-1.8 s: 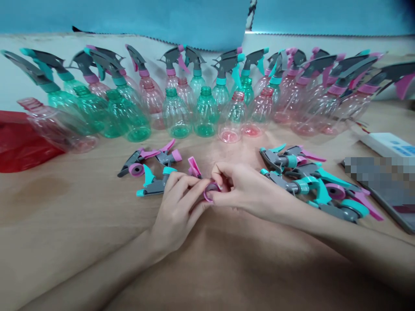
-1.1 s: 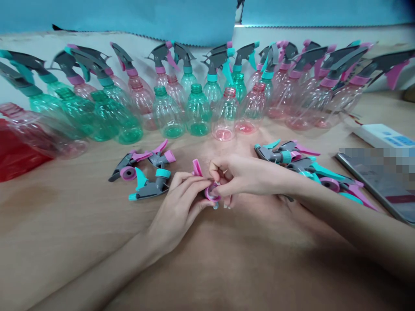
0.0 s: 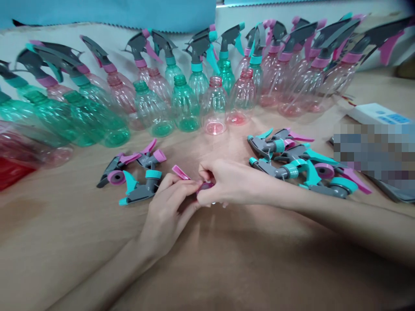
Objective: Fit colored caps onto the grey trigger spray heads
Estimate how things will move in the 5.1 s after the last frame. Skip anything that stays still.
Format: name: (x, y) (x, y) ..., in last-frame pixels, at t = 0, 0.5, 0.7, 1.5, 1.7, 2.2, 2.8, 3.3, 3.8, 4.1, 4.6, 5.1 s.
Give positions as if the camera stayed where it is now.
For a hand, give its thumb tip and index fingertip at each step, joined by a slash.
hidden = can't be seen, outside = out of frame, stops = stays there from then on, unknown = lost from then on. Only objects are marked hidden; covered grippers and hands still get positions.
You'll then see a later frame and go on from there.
left hand: (203, 199)/(205, 192) (204, 201)/(206, 198) (205, 200)/(206, 190) (205, 201)/(203, 188) (207, 200)/(204, 189) (206, 202)/(204, 190) (205, 201)/(203, 192) (203, 199)/(198, 187) (203, 199)/(199, 186) (204, 199)/(198, 187) (203, 199)/(199, 189) (205, 200)/(200, 190)
right hand: (204, 204)/(212, 187) (208, 198)/(211, 190) (210, 195)/(216, 186) (213, 194)/(211, 207) (212, 192)/(207, 198) (211, 194)/(206, 195) (205, 192)/(206, 193) (203, 182)/(205, 186) (210, 197)/(208, 199) (209, 188)/(206, 191) (210, 187)/(204, 196) (211, 186)/(214, 193)

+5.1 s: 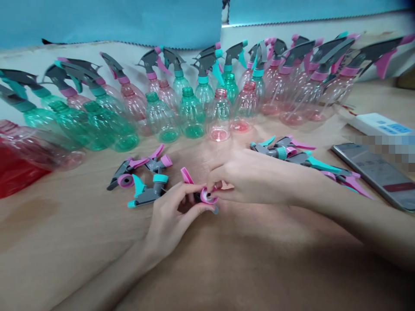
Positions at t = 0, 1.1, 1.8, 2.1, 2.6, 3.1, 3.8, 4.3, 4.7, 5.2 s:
grey spray head with pink collar: (202, 194) (254, 175) (293, 172) (293, 172) (293, 172) (293, 172) (293, 172) (293, 172) hidden hidden
grey spray head with pink collar: (156, 164) (156, 164) (156, 164) (156, 164) (156, 164) (166, 161) (178, 172) (190, 177) (208, 179) (212, 208)
left hand: (209, 204)/(205, 194) (262, 184)/(265, 171) (254, 170)/(261, 167) (167, 180)/(171, 175) (172, 183)/(157, 190) (177, 166)/(169, 162) (148, 179)/(156, 175) (144, 181)/(153, 179) (207, 210)/(195, 176) (218, 210)/(220, 206)
right hand: (216, 191)/(219, 197) (280, 144)/(258, 141) (273, 149)/(251, 144) (240, 160)/(228, 161) (219, 171)/(212, 170) (219, 177)/(213, 175) (201, 190)/(183, 169) (203, 183)/(193, 178) (207, 186)/(198, 166) (232, 191)/(237, 194)

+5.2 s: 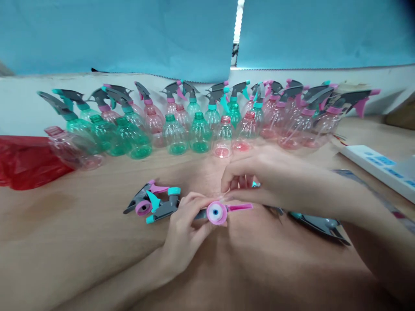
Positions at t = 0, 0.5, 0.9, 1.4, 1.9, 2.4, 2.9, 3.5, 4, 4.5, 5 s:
grey spray head with pink collar: (211, 213) (212, 217) (204, 205) (202, 202) (205, 204) (205, 207) (204, 203) stops
left hand: (217, 217)/(219, 213) (213, 220)/(218, 219) (209, 212)/(208, 201) (206, 208)/(205, 196) (211, 211)/(210, 197) (212, 212)/(210, 199) (211, 209)/(210, 198) (209, 211)/(208, 198) (211, 210)/(206, 200) (204, 210)/(206, 200) (207, 207)/(205, 196)
right hand: (228, 197)/(233, 200) (242, 202)/(228, 223) (222, 196)/(228, 201) (219, 195)/(225, 190) (221, 192)/(228, 189) (222, 197)/(224, 202) (224, 197)/(227, 197) (220, 205)/(227, 197) (217, 205)/(223, 200) (220, 204)/(220, 207) (218, 200)/(219, 197)

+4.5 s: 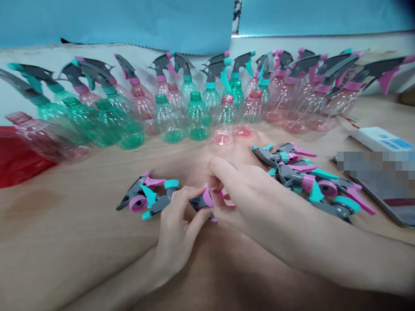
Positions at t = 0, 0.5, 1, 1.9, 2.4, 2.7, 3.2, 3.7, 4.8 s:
left hand: (204, 205)/(207, 194) (208, 201)/(206, 190) (211, 206)/(203, 185) (212, 206)/(207, 190) (213, 206)/(210, 190) (212, 206)/(209, 190) (210, 204)/(207, 189) (214, 206)/(212, 191) (211, 208)/(209, 197)
right hand: (224, 200)/(225, 204) (222, 195)/(222, 192) (227, 192)/(225, 176) (223, 192)/(223, 196) (227, 187)/(217, 198) (223, 191)/(213, 197) (221, 194)/(220, 206) (227, 196)/(229, 209) (221, 198)/(219, 207)

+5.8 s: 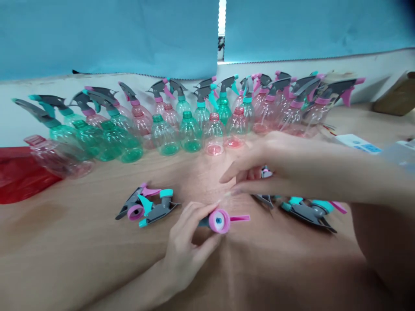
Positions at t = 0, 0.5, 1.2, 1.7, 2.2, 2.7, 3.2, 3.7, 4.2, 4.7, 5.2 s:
grey spray head with pink collar: (213, 221) (263, 174) (251, 178) stops
grey spray head with pink collar: (132, 206) (132, 206) (132, 206) (132, 206) (124, 206) (175, 224) (187, 239) (186, 240) (183, 236) (181, 226) (176, 223)
white round washer: hidden hidden hidden (135, 215) (127, 208) (177, 223) (191, 240) (190, 241) (186, 235) (183, 228) (180, 222)
left hand: (219, 228)/(220, 209) (278, 170)/(271, 158) (214, 194)/(216, 183) (116, 206)/(127, 199) (127, 212)/(131, 203) (174, 237)/(181, 213) (190, 254)/(197, 231) (187, 252)/(197, 240) (184, 244)/(194, 229) (179, 232)/(189, 217) (178, 231)/(186, 212)
right hand: (238, 188)/(229, 193) (268, 157)/(251, 150) (251, 171)/(241, 168) (225, 202)/(217, 191) (216, 215)/(211, 202) (196, 222)/(197, 224) (203, 232)/(206, 242) (201, 242)/(200, 251) (201, 234)/(202, 241) (192, 228)/(200, 229) (197, 227)/(196, 239)

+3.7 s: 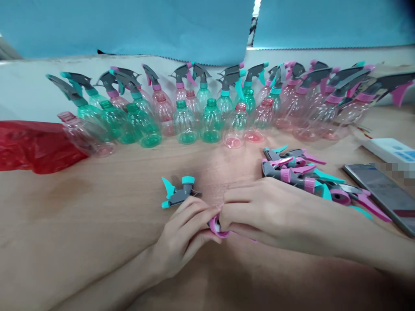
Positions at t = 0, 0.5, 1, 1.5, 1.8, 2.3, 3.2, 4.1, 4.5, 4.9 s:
grey spray head with pink collar: (214, 224) (212, 220) (208, 210) (204, 207) (203, 210) (203, 211) (201, 216) (201, 213) stops
white round washer: (218, 225) (215, 219) (211, 212) (208, 206) hidden hidden (215, 202) (209, 211) stops
left hand: (216, 235)/(223, 225) (212, 227)/(220, 214) (205, 216)/(215, 203) (205, 214)/(213, 197) (204, 218)/(212, 203) (204, 219)/(211, 200) (212, 227)/(210, 205) (208, 224)/(208, 201) stops
right hand: (231, 228)/(230, 236) (231, 220)/(236, 226) (220, 213)/(230, 215) (225, 212)/(228, 224) (223, 211)/(219, 219) (223, 222)/(219, 238) (223, 202)/(247, 183) (228, 206)/(230, 212) (224, 214)/(221, 216) (220, 213)/(215, 207)

